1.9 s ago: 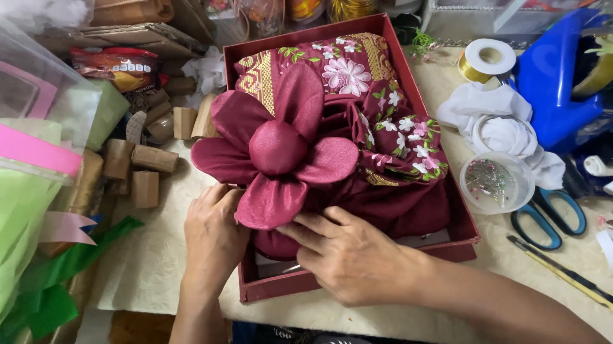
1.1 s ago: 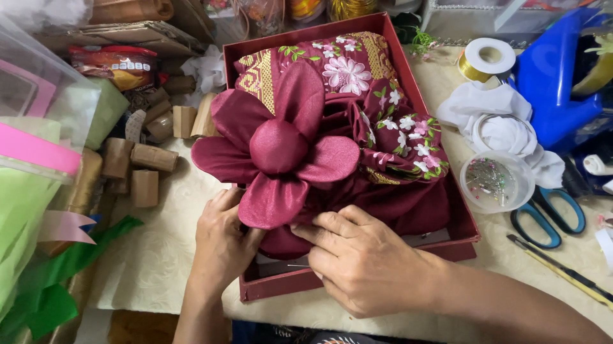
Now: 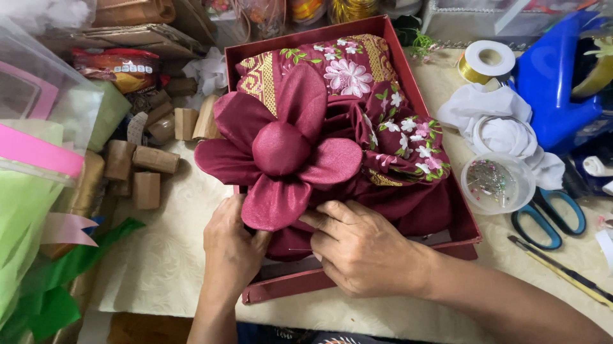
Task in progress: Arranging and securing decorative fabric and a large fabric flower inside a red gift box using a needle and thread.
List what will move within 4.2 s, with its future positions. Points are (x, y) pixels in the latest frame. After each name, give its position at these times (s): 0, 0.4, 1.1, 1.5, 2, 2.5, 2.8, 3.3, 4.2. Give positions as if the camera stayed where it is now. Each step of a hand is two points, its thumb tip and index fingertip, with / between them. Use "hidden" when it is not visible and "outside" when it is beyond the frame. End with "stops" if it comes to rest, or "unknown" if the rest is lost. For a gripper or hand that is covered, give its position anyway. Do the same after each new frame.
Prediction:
thin sewing pin: (305, 253) (309, 242) (310, 222) (309, 222) (309, 223) hidden hidden hidden hidden
left hand: (272, 217)/(257, 221) (268, 215)/(263, 215) (269, 221)/(268, 202) (270, 218)/(263, 213) (257, 214)/(262, 208) (275, 218)/(266, 215) (274, 217)/(265, 220) (274, 217)/(262, 224) (273, 217)/(259, 229)
right hand: (319, 257)/(319, 246) (317, 242)/(323, 241) (325, 229)/(332, 226) (323, 230)/(329, 227) (322, 229)/(329, 228) (309, 237)/(314, 226) (304, 234)/(302, 215) (301, 227)/(298, 214) (299, 223)/(290, 212)

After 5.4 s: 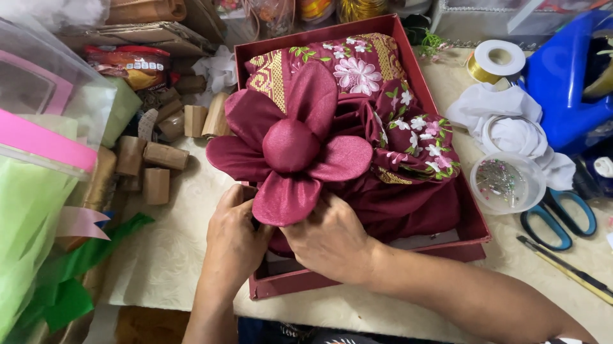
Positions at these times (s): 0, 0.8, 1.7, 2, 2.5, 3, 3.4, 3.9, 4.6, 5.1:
left hand: (272, 216)/(274, 203) (268, 211)/(272, 198) (267, 206)/(259, 215) (267, 210)/(258, 218) (270, 221)/(269, 199) (270, 204)/(271, 204) (272, 207)/(267, 207) (275, 208)/(269, 207) (269, 208)/(261, 213) (276, 205)/(269, 209)
right hand: (294, 227)/(280, 216) (300, 226)/(293, 232) (305, 227)/(297, 231) (305, 223)/(296, 227) (296, 222)/(301, 234) (305, 223)/(297, 222) (307, 225)/(302, 228) (304, 219)/(298, 218) (308, 221)/(299, 220) (309, 219)/(308, 227)

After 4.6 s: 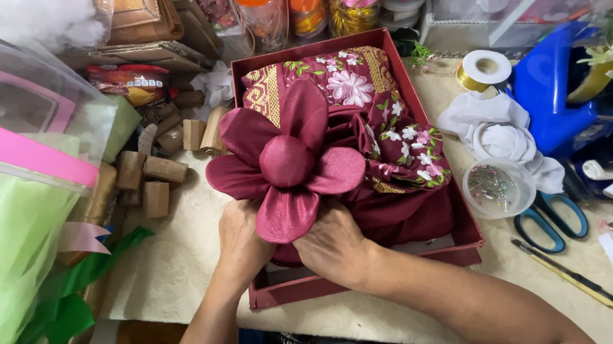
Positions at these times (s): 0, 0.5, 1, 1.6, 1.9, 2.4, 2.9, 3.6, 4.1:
left hand: (266, 218)/(258, 223) (274, 215)/(266, 220) (277, 227)/(270, 220) (274, 226)/(268, 221) (274, 217)/(271, 207) (281, 216)/(271, 203) (268, 220)/(260, 225) (272, 215)/(271, 203) (273, 214)/(268, 219)
right hand: (305, 230)/(296, 229) (306, 228)/(305, 236) (301, 226)/(308, 241) (301, 227)/(304, 240) (315, 243)/(305, 235) (311, 278)/(316, 242) (311, 277)/(319, 246) (331, 270)/(338, 239) (334, 256)/(333, 217)

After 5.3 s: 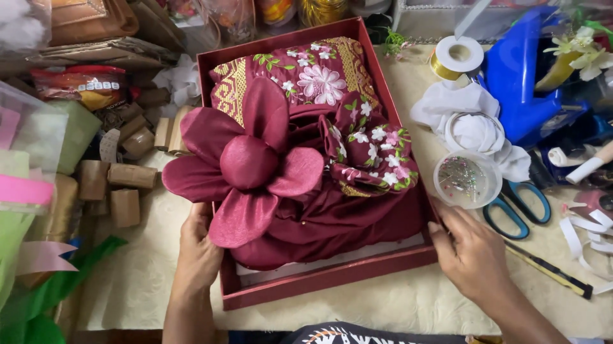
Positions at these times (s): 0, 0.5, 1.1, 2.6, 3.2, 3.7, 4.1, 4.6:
red gift box: (312, 164) (308, 164) (304, 155) stops
maroon fabric arrangement with large flower: (292, 158) (292, 158) (292, 158) (289, 141) stops
left hand: (237, 211)/(230, 185) (220, 204)/(216, 173) (209, 169)/(212, 154) (333, 238)/(330, 227) (331, 235)/(324, 227) stops
right hand: (436, 225)/(428, 200) (406, 278)/(409, 241) (393, 277)/(394, 241) (403, 259)/(391, 243) (486, 175)/(478, 173) (481, 174)/(476, 168) (488, 173)/(482, 170) (485, 182)/(477, 179)

